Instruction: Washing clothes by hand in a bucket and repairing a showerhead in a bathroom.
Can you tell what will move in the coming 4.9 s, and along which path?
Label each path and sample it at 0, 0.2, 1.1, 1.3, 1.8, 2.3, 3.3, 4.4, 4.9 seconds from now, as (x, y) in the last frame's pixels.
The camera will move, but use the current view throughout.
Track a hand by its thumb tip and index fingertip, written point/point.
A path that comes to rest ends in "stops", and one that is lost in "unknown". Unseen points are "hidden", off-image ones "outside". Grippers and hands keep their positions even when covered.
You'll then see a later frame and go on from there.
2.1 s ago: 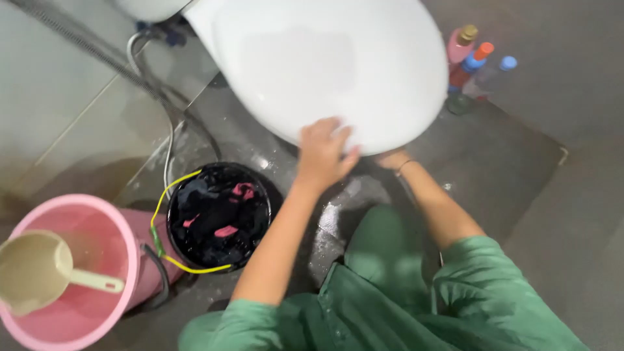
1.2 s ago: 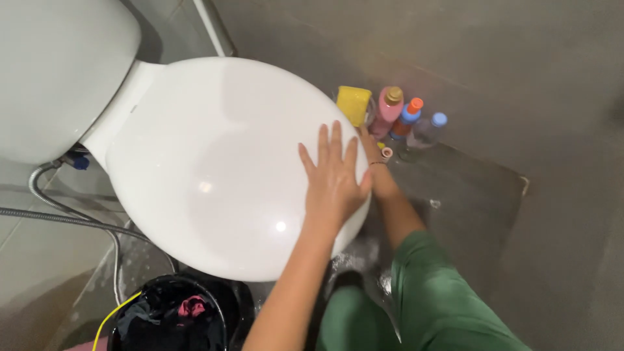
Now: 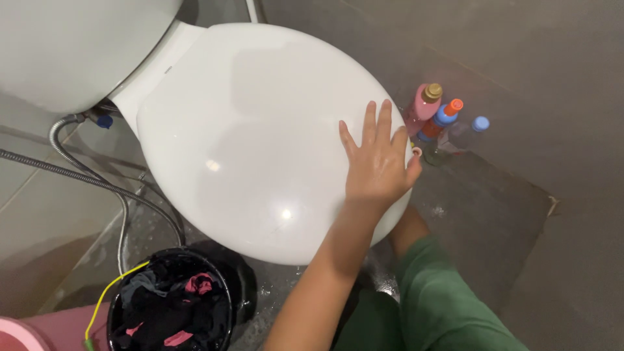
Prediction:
yellow sponge: hidden hidden (297, 247) (288, 259) (351, 234) (348, 252) stops
pink detergent packet: hidden hidden hidden hidden (299, 270) (301, 252) (208, 315) (176, 318) (162, 340)
left hand: (413, 158)/(399, 135) (412, 159)/(402, 134) (266, 295)/(269, 279) (289, 299)/(287, 282) (294, 287)/(283, 268) (300, 280)/(289, 261) (201, 320)/(208, 307) (175, 328)/(182, 308) outside/(184, 324)
right hand: (359, 172)/(361, 162) (356, 173)/(358, 164) (301, 268)/(311, 258) (278, 285)/(303, 248) (345, 252)/(365, 229) (306, 270)/(314, 269) (211, 296)/(208, 298) (163, 332)/(152, 307) outside/(126, 342)

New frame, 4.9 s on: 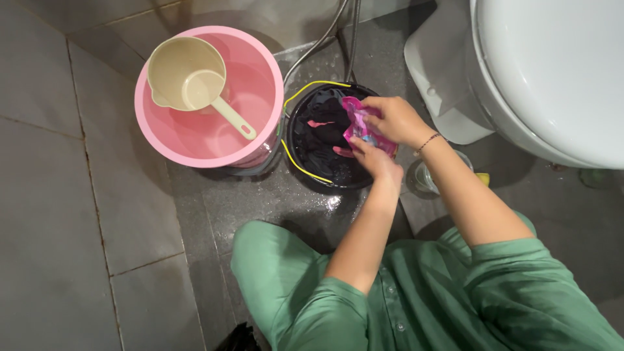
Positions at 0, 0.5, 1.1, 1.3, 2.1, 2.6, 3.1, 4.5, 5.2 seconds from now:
pink detergent packet: (366, 127) (361, 115) (354, 123) (359, 130) (367, 143) (374, 122) (376, 132) (370, 124) (362, 125)
left hand: (351, 139)/(354, 138) (337, 120)/(346, 117) (359, 139)/(346, 127) (364, 145)/(352, 138) (360, 153)/(350, 148) (375, 133)/(370, 127) (377, 141)/(377, 136) (373, 133)/(376, 133) (371, 130)/(376, 129)
right hand: (364, 119)/(361, 105) (369, 98)/(368, 90) (363, 116)/(359, 100) (363, 127)/(363, 109) (372, 133)/(368, 129) (372, 118)/(372, 112) (379, 123)/(379, 120) (367, 121)/(373, 116) (371, 124)/(365, 114)

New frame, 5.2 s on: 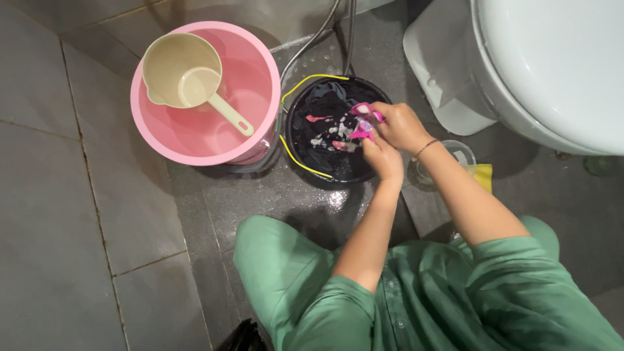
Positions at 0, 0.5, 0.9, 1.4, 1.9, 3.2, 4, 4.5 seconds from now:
yellow sponge: (480, 176) (480, 176) (480, 176) (480, 176) (480, 176) (469, 174) (496, 151) (480, 159)
clear plastic tub: (445, 165) (445, 165) (445, 165) (445, 165) (445, 165) (451, 152) (452, 151) (454, 146)
pink detergent packet: (364, 122) (468, 139) (559, 232) (550, 290) (516, 290) stops
black scrub brush: hidden (446, 160) (446, 160) (446, 160) (446, 160) (446, 160) (446, 160) (453, 138)
left hand: (373, 127)/(378, 126) (422, 153)/(414, 146) (397, 159)/(395, 159) (529, 183)/(525, 179) (492, 164)/(491, 161) (445, 153)/(445, 136) (435, 145)/(441, 128) (458, 157)/(463, 146)
right hand: (373, 121)/(366, 111) (481, 136)/(476, 130) (579, 237)/(585, 233) (567, 299)/(577, 299) (600, 219)/(622, 220) (468, 188)/(479, 190) (514, 156)/(515, 149) (496, 163)/(486, 158)

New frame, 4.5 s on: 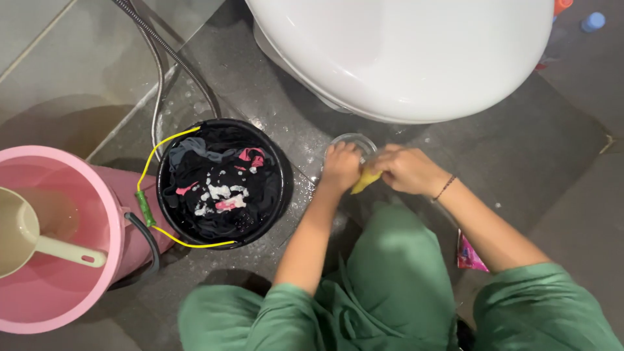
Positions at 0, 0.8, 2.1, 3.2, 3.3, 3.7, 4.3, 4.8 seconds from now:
yellow sponge: (367, 179) (364, 141) hidden outside stops
clear plastic tub: (352, 154) (346, 157) (453, 119) outside stops
black scrub brush: (341, 155) (289, 132) (339, 13) stops
small green brush: (339, 168) (338, 164) (433, 128) (480, 38) (480, 38) (480, 38) hidden hidden
small bottle with pale cap and yellow tag: hidden hidden hidden (484, 56) (484, 64) (529, 14) (485, 36) (501, 35)
left hand: (360, 163)/(360, 149) (287, 149)/(263, 120) (399, 157)/(397, 153) (467, 117)/(514, 58) stops
right hand: (386, 174)/(374, 172) (363, 172)/(350, 166) (443, 125)/(433, 130) (476, 65)/(491, 51) (481, 71)/(482, 62) (544, 12)/(554, 4) (493, 40)/(506, 30) (455, 58)/(467, 43)

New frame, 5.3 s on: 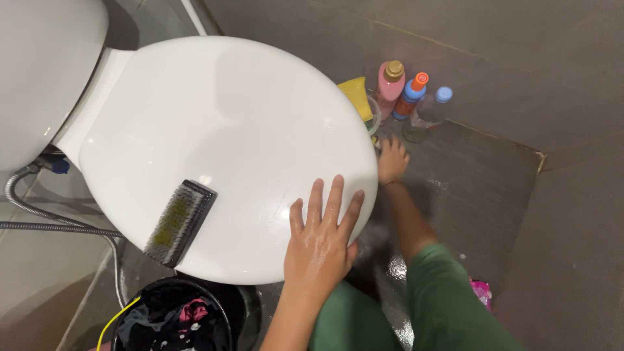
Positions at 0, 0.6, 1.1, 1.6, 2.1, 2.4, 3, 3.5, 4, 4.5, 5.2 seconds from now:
small bottle with pale cap and yellow tag: (376, 145) (394, 124) (369, 97) (367, 85) (367, 85) (367, 85) hidden hidden hidden hidden hidden
left hand: (352, 245)/(359, 192) (351, 240)/(359, 189) (353, 234)/(361, 186) (351, 232)/(360, 184) (356, 234)/(368, 184) (361, 223)/(371, 180) (380, 240)/(376, 192) outside outside outside outside
right hand: (374, 149)/(382, 137) (383, 124)/(390, 119) (362, 107)/(370, 105) (365, 124)/(370, 115) (346, 142)/(345, 134) (349, 153)/(345, 143) (364, 197)/(355, 186) (200, 345)/(200, 332) outside/(176, 350) outside/(176, 348) (162, 311)/(154, 318)

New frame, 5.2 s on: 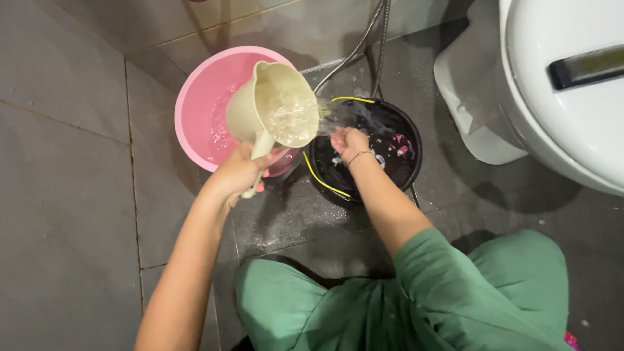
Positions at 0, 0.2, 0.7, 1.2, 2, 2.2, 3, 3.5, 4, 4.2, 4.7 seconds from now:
beige water dipper: (274, 105) (277, 103) (298, 102) (236, 98) (232, 91) stops
left hand: (272, 155)/(270, 152) (277, 157)/(272, 154) (295, 171)/(281, 159) (247, 154)/(233, 151) (371, 188)/(360, 144) (365, 176)/(358, 145) (360, 171)/(357, 157) (365, 187)/(358, 163) (360, 181)/(360, 157) (358, 181)/(357, 154) (378, 184)/(362, 138)
right hand: (344, 128)/(337, 127) (341, 122)/(336, 123) (363, 128)/(358, 126) (378, 166)/(382, 142) (368, 170)/(361, 146) (361, 159)/(364, 143) (370, 175)/(366, 154) (373, 185)/(372, 155) (360, 179)/(364, 158) (360, 170)/(362, 150) (361, 143)/(368, 142)

